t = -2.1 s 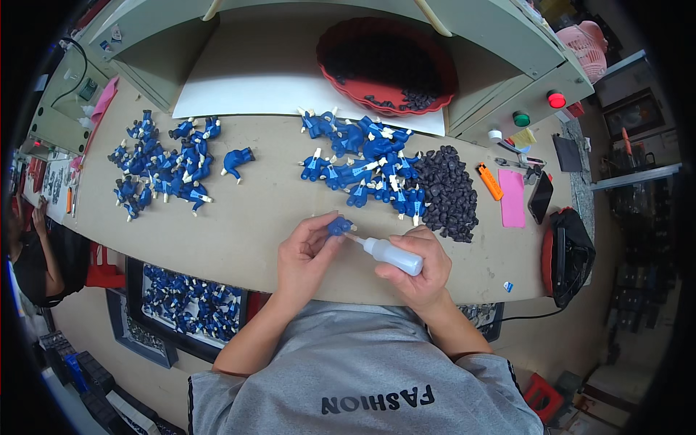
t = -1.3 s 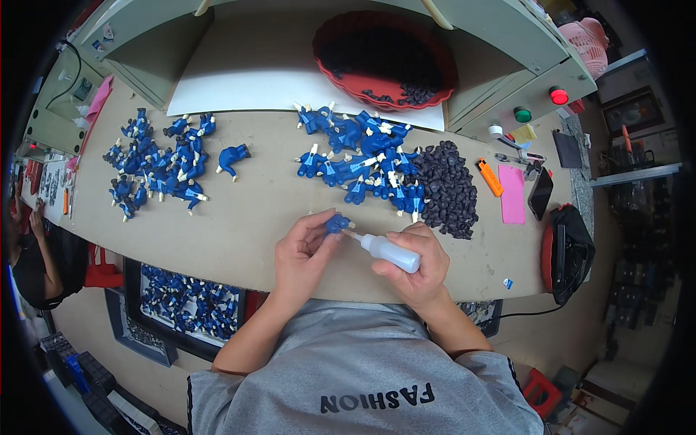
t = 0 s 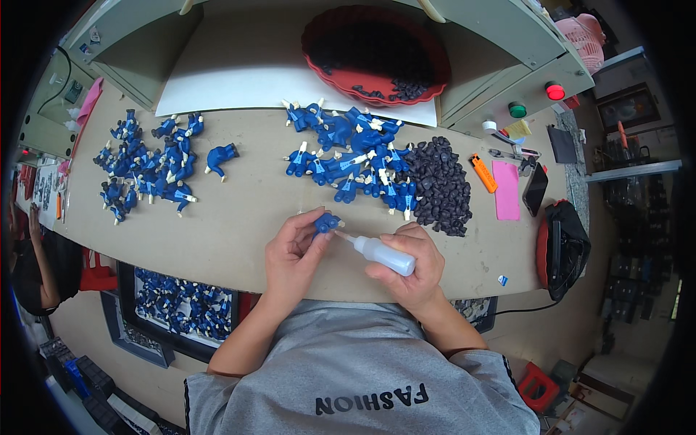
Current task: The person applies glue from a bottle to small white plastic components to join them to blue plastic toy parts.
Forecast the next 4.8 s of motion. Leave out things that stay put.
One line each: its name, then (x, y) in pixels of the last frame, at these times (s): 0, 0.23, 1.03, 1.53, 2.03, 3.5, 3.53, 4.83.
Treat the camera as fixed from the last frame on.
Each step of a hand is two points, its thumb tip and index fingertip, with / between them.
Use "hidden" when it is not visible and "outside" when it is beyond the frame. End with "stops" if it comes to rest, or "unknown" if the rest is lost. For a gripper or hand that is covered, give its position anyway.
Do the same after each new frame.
white glue bottle: (385, 256) (389, 252) (390, 249) (391, 251) (430, 225) (456, 232) (455, 234) (383, 272)
blue toy figure: (326, 223) (327, 223) (326, 223) (326, 222) (322, 230) (327, 232) (329, 232) (350, 238)
left hand: (327, 235)/(322, 209) (329, 235)/(323, 210) (329, 235)/(323, 210) (328, 235)/(321, 209) (326, 239)/(320, 214) (331, 241)/(327, 217) (332, 241)/(328, 217) (354, 246)/(347, 221)
right hand: (355, 274)/(382, 238) (359, 270)/(388, 235) (359, 266)/(390, 232) (360, 268)/(389, 233) (414, 231)/(434, 215) (447, 222)/(447, 207) (445, 225)/(445, 210) (361, 254)/(362, 237)

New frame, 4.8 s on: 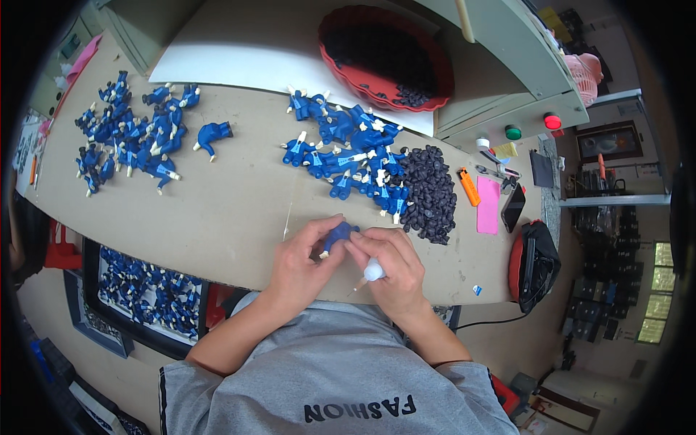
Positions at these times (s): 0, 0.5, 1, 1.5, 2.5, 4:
white glue bottle: (373, 271) (370, 273) (372, 267) (432, 121) (370, 215) (363, 238)
blue toy figure: (338, 235) (347, 232) (353, 225) (307, 207) (310, 202) (318, 215)
small dark toy shoe: hidden hidden hidden hidden (331, 191) (331, 210)
left hand: (341, 243)/(337, 218) (343, 243)/(346, 217) (349, 240)/(354, 213) (309, 219)/(306, 193) (312, 212)/(307, 188) (322, 221)/(320, 201)
right hand: (351, 251)/(356, 234) (355, 251)/(356, 227) (364, 247)/(362, 218) (407, 112)/(406, 100) (338, 203)/(340, 188) (340, 227)/(337, 201)

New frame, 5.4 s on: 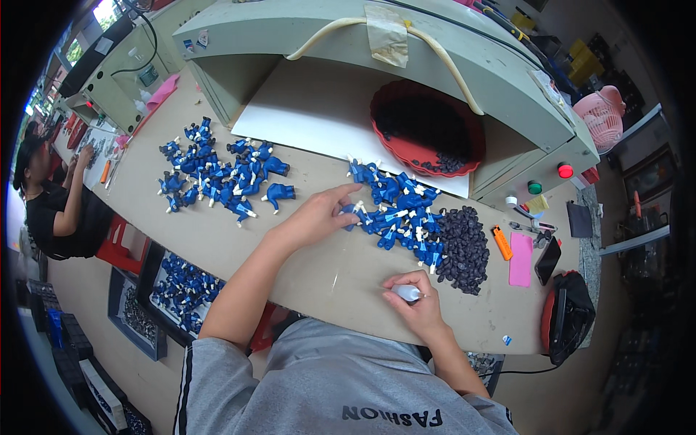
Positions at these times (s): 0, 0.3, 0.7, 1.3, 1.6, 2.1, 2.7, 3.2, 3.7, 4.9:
white glue bottle: (407, 293) (419, 288) (434, 281) (407, 290) (406, 290) (405, 289) (406, 291) (414, 287) (414, 285) (455, 295)
blue toy figure: (350, 214) (345, 240) (360, 256) (365, 259) (364, 257) (365, 257) (363, 257) (364, 257) hidden (379, 274)
left hand: (355, 220)/(356, 196) (340, 241)/(341, 220) (362, 266)/(361, 242) (362, 269)/(361, 251) stops
right hand: (387, 295)/(396, 274) (417, 292)/(416, 276) (424, 284)/(436, 271) (382, 302)/(411, 277) (380, 302)/(409, 277) (380, 301)/(408, 276) (381, 303)/(409, 279) (387, 298)/(416, 276) (388, 295)/(416, 274) (447, 288)/(452, 281)

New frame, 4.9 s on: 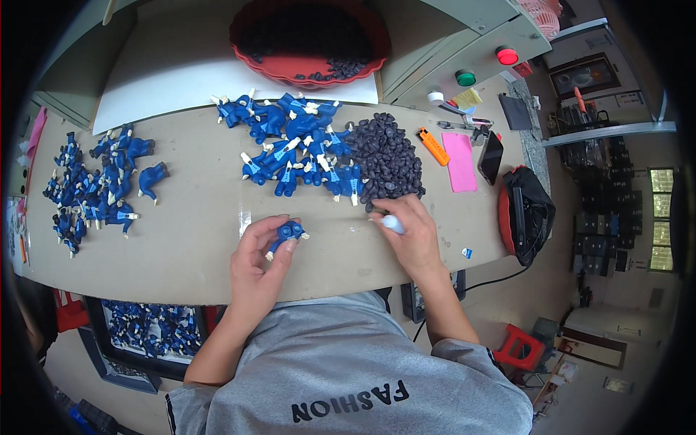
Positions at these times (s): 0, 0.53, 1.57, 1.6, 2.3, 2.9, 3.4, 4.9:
white glue bottle: (393, 224) (359, 238) (335, 262) (333, 262) (343, 251) (328, 253) (283, 50) (337, 238)
blue toy figure: (288, 233) (289, 232) (289, 230) (289, 231) (300, 233) (290, 234) (251, 216) (271, 219)
small dark toy shoe: (370, 207) (330, 228) (299, 227) (299, 227) (312, 226) hidden hidden hidden
left hand: (290, 244)/(285, 220) (288, 242)/(284, 218) (294, 241)/(284, 216) (295, 241)/(286, 216) (297, 246)/(292, 216) (300, 243)/(290, 219) (256, 226)/(249, 201) (264, 226)/(272, 205)
right hand: (380, 218)/(383, 209) (324, 240)/(332, 223) (311, 242)/(305, 221) (311, 243)/(304, 222) (318, 242)/(312, 219) (317, 244)/(301, 213) (272, 59)/(278, 47) (306, 232)/(305, 213)

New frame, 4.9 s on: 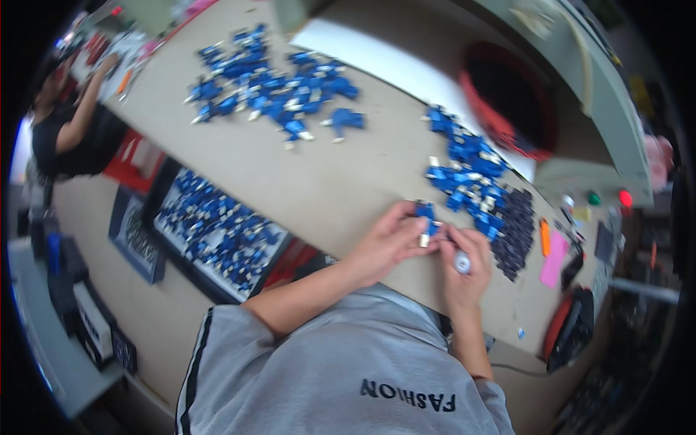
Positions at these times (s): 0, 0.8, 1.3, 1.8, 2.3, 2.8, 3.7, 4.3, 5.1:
white glue bottle: (462, 262) (468, 249) (462, 257) (449, 261) (451, 264) (456, 264) (469, 275) (475, 266) (465, 263)
blue toy figure: (426, 219) (417, 220) (416, 217) (418, 223) (422, 230) (423, 233) (358, 121) stops
blue toy figure: (438, 176) (438, 176) (438, 176) (438, 176) (438, 176) (438, 176) (428, 185) (415, 219) (415, 219)
left hand: (418, 221)/(427, 209) (416, 228)/(416, 206) (415, 226)/(418, 208) (420, 235)/(421, 211) (423, 239)/(425, 217) (421, 241)/(423, 218) (421, 196)/(443, 162) (416, 228)/(419, 206) (415, 228)/(418, 207)
right hand: (441, 245)/(451, 230) (442, 235)/(451, 215) (439, 238)/(447, 222) (440, 239)/(449, 225) (440, 251)/(449, 226) (436, 256)/(445, 228) (448, 274)/(464, 256) (456, 269)/(487, 254) (436, 269)/(473, 251)

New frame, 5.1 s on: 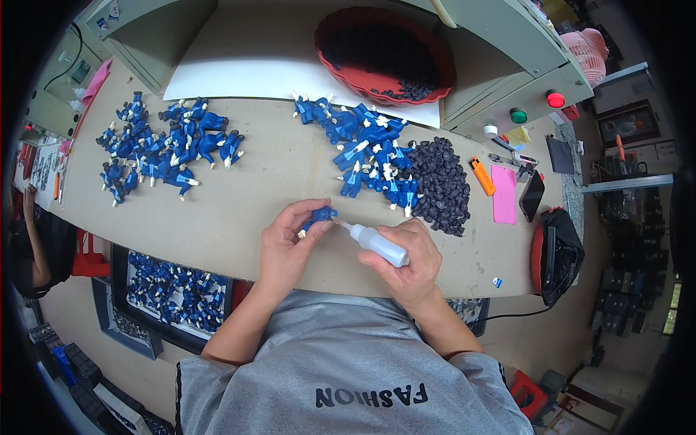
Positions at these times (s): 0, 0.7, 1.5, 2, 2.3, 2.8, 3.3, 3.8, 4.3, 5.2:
white glue bottle: (380, 245) (381, 245) (389, 240) (393, 243) (468, 226) (445, 239) (400, 249) (392, 246) (397, 254) (379, 265)
blue toy figure: (321, 216) (319, 215) (319, 214) (320, 213) (332, 228) (338, 230) (347, 234) (352, 239) stops
small dark toy shoe: hidden hidden hidden hidden hidden hidden (361, 259) (366, 245) (371, 231) hidden
left hand: (324, 225)/(321, 203) (322, 224)/(320, 201) (323, 224)/(320, 202) (322, 222)/(319, 201) (336, 233)/(335, 211) (342, 235)/(340, 214) (346, 242)/(345, 221) (346, 246)/(348, 225) (352, 244)/(356, 219) (352, 247)/(356, 222)
right hand: (352, 260)/(381, 229) (354, 262)/(381, 231) (361, 254)/(389, 228) (368, 256)/(394, 231) (453, 231)/(468, 223) (437, 236)/(440, 222) (370, 253)/(372, 249) (366, 247)/(371, 246) (370, 245)/(377, 224) (367, 253)/(367, 228)

